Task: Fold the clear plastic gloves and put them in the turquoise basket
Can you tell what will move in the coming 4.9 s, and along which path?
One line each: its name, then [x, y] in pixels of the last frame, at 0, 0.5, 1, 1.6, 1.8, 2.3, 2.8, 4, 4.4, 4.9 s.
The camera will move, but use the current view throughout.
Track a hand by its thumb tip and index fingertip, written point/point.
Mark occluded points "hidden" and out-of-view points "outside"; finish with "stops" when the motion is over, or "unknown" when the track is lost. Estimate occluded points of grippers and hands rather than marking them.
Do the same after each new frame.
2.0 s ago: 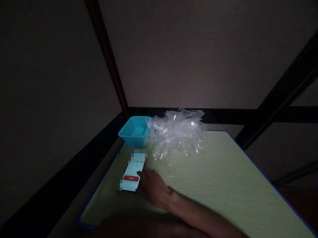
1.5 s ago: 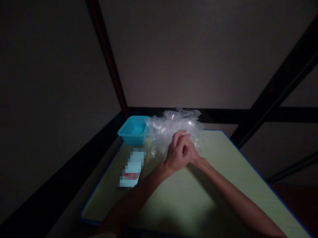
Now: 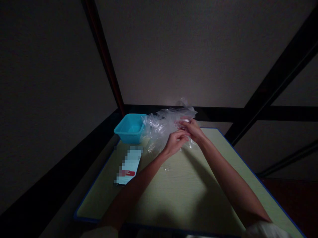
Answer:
clear plastic glove: [181, 126] [182, 137] [184, 157] [189, 162] [192, 165] [192, 179] [193, 181] [196, 182] [193, 183] [192, 181]
left hand: [186, 138]/[191, 136] [180, 145]/[180, 141] [172, 149]/[176, 150] [167, 147]/[177, 153] [164, 147]/[172, 156] [179, 163]/[180, 156] [175, 169]/[177, 149] [184, 190]/[183, 167] [185, 190]/[184, 167] [185, 194]/[185, 168]
right hand: [178, 121]/[180, 119] [185, 136]/[184, 131] [193, 162]/[190, 160] [198, 166]/[193, 162] [204, 168]/[195, 160] [205, 174]/[197, 172] [210, 170]/[204, 163] [206, 172]/[202, 167] [208, 164]/[211, 165] [197, 162]/[202, 166]

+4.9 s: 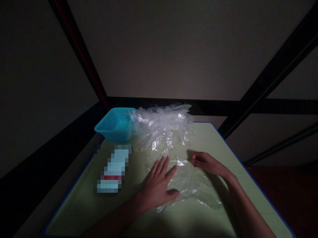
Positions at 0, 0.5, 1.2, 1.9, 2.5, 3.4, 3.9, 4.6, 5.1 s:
clear plastic glove: [184, 182] [182, 182] [181, 181] [180, 181] [179, 181] [180, 182] [176, 184] stops
left hand: [176, 196]/[177, 167] [175, 196]/[178, 167] [177, 198]/[177, 169] [177, 197]/[177, 169] [164, 196]/[163, 170] [176, 191]/[173, 171] [167, 195]/[165, 171] [160, 184]/[163, 179] [161, 183]/[163, 172]
right hand: [190, 161]/[195, 165] [187, 178]/[185, 179] [190, 150]/[186, 149] [177, 169]/[175, 153] [193, 164]/[191, 151] [186, 186]/[187, 168] [186, 175]/[184, 160] [171, 155]/[169, 157] [173, 159]/[174, 161]

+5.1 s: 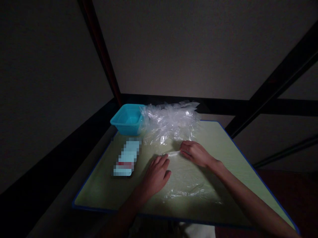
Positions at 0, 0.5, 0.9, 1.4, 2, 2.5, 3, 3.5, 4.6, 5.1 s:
left hand: [169, 172]/[171, 163] [165, 168]/[167, 160] [164, 169]/[166, 161] [164, 168]/[166, 159] [180, 174]/[172, 155] [180, 175]/[171, 156] [180, 175]/[172, 155] [162, 158]/[154, 147] [166, 167]/[168, 161] [171, 195]/[176, 193]
right hand: [180, 151]/[181, 154] [183, 163]/[182, 165] [189, 167]/[188, 165] [185, 164]/[179, 159] [175, 173]/[172, 154] [176, 175]/[173, 155] [177, 176]/[174, 156] [177, 175]/[173, 156] [182, 169]/[178, 152] [221, 204]/[215, 207]

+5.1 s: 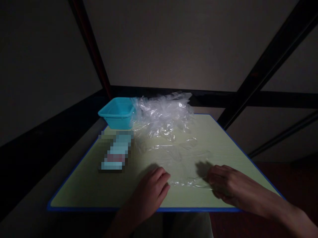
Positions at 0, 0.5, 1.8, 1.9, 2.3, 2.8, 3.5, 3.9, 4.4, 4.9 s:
left hand: [166, 186]/[172, 183] [167, 185]/[171, 183] [185, 193]/[187, 192] [184, 195]/[185, 194] [181, 196]/[184, 194] [182, 195]/[184, 195] [196, 199]/[195, 178] [196, 198]/[195, 177] [190, 204]/[191, 180] [193, 211]/[190, 184]
right hand: [218, 189]/[212, 192] [217, 181]/[210, 186] [208, 172]/[197, 169] [205, 169]/[194, 165] [193, 159]/[185, 155] [187, 159]/[181, 155] [188, 158]/[181, 153] [189, 157]/[183, 152] [201, 162]/[195, 158] [201, 195]/[190, 169]

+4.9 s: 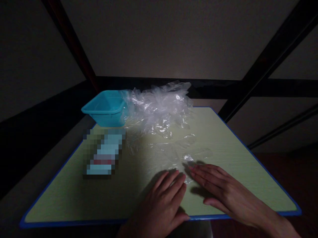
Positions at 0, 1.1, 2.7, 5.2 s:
clear plastic glove: [174, 161] [174, 162] [175, 163] [191, 164]
left hand: [191, 220]/[188, 188] [189, 216]/[188, 189] [143, 159]/[148, 150] [176, 139]/[179, 153]
right hand: [201, 202]/[187, 173] [194, 189]/[185, 161] [149, 194]/[151, 201] [219, 180]/[209, 178]

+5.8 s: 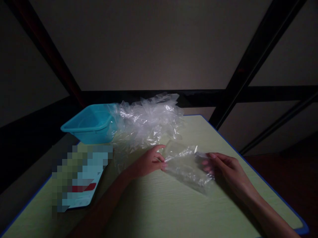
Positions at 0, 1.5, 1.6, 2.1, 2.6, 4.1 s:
left hand: [166, 165]/[166, 149] [164, 166]/[164, 149] [164, 167]/[164, 150] [165, 171]/[164, 151] [165, 173]/[163, 147] [201, 221]/[198, 183]
right hand: [208, 153]/[204, 156] [206, 188]/[207, 164] [206, 187]/[206, 165] [204, 185]/[204, 166] [205, 185]/[205, 168] [215, 200]/[211, 173]

